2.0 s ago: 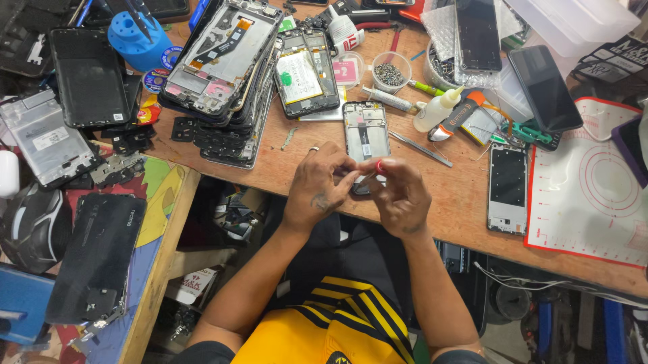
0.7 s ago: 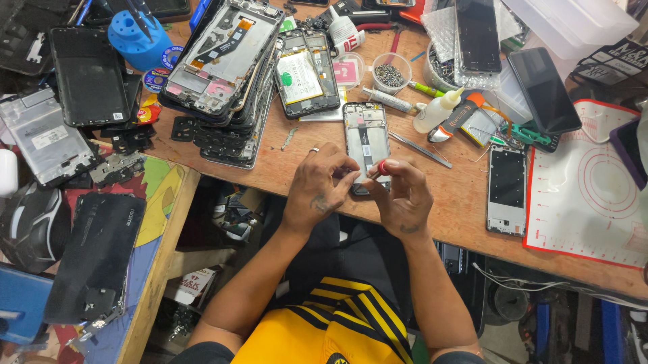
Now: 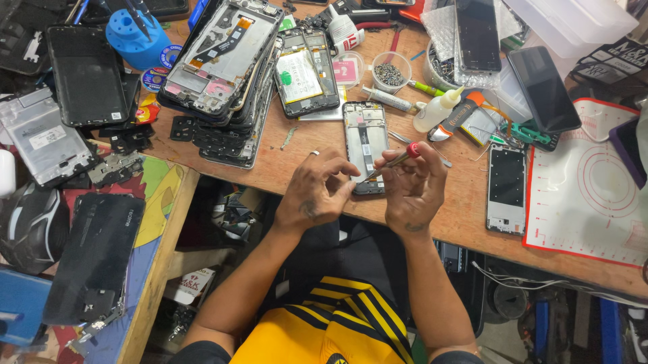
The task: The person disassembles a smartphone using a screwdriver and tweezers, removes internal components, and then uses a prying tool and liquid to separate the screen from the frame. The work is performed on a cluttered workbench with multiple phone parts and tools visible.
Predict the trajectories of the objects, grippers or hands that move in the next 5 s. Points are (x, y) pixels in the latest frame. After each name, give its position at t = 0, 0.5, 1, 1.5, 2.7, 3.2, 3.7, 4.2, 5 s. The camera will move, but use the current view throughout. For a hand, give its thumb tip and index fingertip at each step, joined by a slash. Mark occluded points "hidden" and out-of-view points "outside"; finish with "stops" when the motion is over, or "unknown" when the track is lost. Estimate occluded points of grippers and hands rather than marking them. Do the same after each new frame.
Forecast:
precision screwdriver with red cap: (391, 164) (408, 158) (409, 156) (414, 155) (393, 167) (385, 176) (420, 170) (409, 159) (427, 161)
left hand: (351, 186)/(353, 177) (358, 172)/(355, 168) (387, 67)/(389, 66) (372, 96)/(376, 85) (361, 198)/(356, 181) stops
right hand: (384, 172)/(419, 145) (401, 164)/(445, 142) (399, 164)/(440, 143) (406, 161)/(462, 140) (387, 172)/(413, 151) (377, 185)/(400, 170) (421, 170)/(451, 157) (409, 161)/(408, 148) (374, 199)/(382, 179)

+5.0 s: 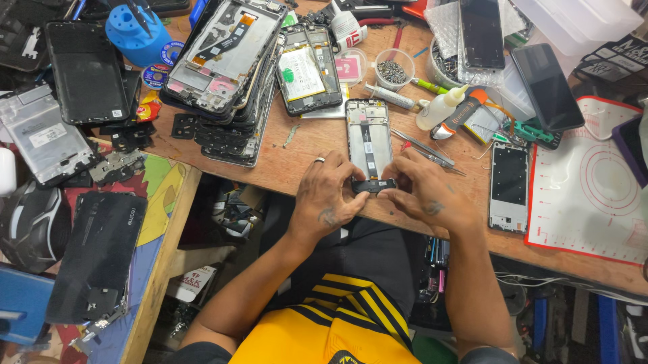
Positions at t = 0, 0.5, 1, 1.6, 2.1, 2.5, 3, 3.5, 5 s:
right hand: (379, 198)/(388, 177) (377, 204)/(391, 180) (379, 200)/(388, 184) (377, 201)/(390, 180) (379, 199)/(383, 181) (384, 197)/(382, 180) (389, 197)/(391, 175) (376, 195)/(380, 181) (381, 207)/(372, 188)

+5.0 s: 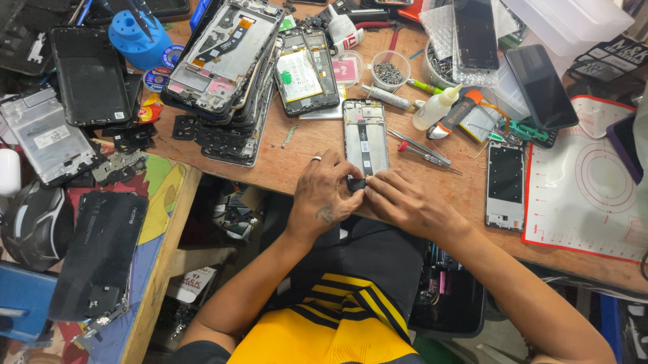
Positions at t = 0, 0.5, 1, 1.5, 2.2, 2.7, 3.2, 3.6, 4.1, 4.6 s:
left hand: (363, 192)/(356, 177) (363, 193)/(356, 178) (362, 194)/(356, 177) (362, 193)/(355, 177) (363, 193)/(356, 177) (362, 193)/(355, 176) (358, 197)/(351, 171) (354, 196)/(349, 164) (343, 170)/(351, 166) (348, 168)/(351, 160)
right hand: (379, 206)/(370, 187) (380, 205)/(370, 188) (380, 198)/(381, 187) (387, 190)/(393, 171) (383, 183)/(389, 163) (374, 193)/(378, 178) (371, 199)/(367, 182) (363, 195)/(363, 177) (353, 199)/(359, 177) (354, 196)/(363, 177)

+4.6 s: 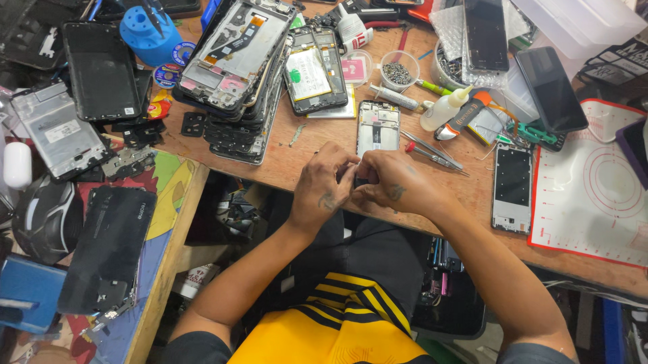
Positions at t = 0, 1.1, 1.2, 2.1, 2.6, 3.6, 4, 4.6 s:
left hand: (355, 168)/(358, 160) (359, 170)/(361, 161) (358, 170)/(360, 161) (362, 168)/(360, 165) (373, 198)/(360, 180) stops
right hand: (359, 197)/(370, 177) (365, 195)/(370, 178) (365, 197)/(368, 177) (389, 205)/(402, 183) (388, 197)/(398, 187) (382, 197)/(401, 189) stops

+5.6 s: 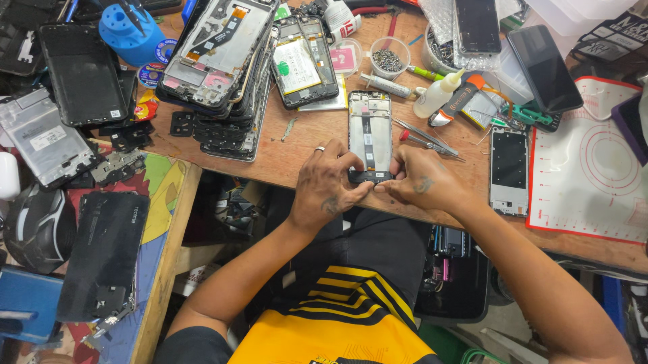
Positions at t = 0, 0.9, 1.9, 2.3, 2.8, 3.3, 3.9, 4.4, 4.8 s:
precision screwdriver with red cap: (432, 148) (432, 148) (432, 148) (432, 148) (432, 148) (432, 148) (432, 148) (432, 140) (435, 125)
right hand: (380, 187)/(396, 178) (383, 187)/(388, 171) (389, 186)/(389, 168) (384, 192)/(388, 169) (381, 192)/(385, 169) (385, 192)/(385, 171) (425, 154)/(431, 138) (433, 149)/(437, 138) (436, 134)/(435, 120)

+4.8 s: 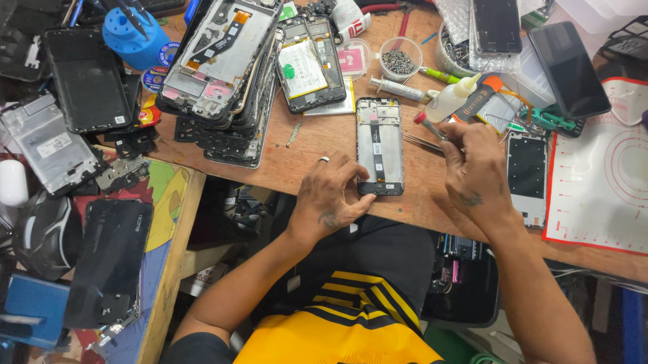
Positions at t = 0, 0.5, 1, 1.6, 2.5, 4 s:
precision screwdriver with red cap: (441, 135) (414, 170) (397, 171) (384, 174) (386, 168) (392, 170)
right hand: (443, 143)/(442, 128) (406, 179)/(427, 158) (389, 183)/(411, 152) (383, 181)/(389, 157) (377, 171)/(393, 145) (388, 173)/(407, 150)

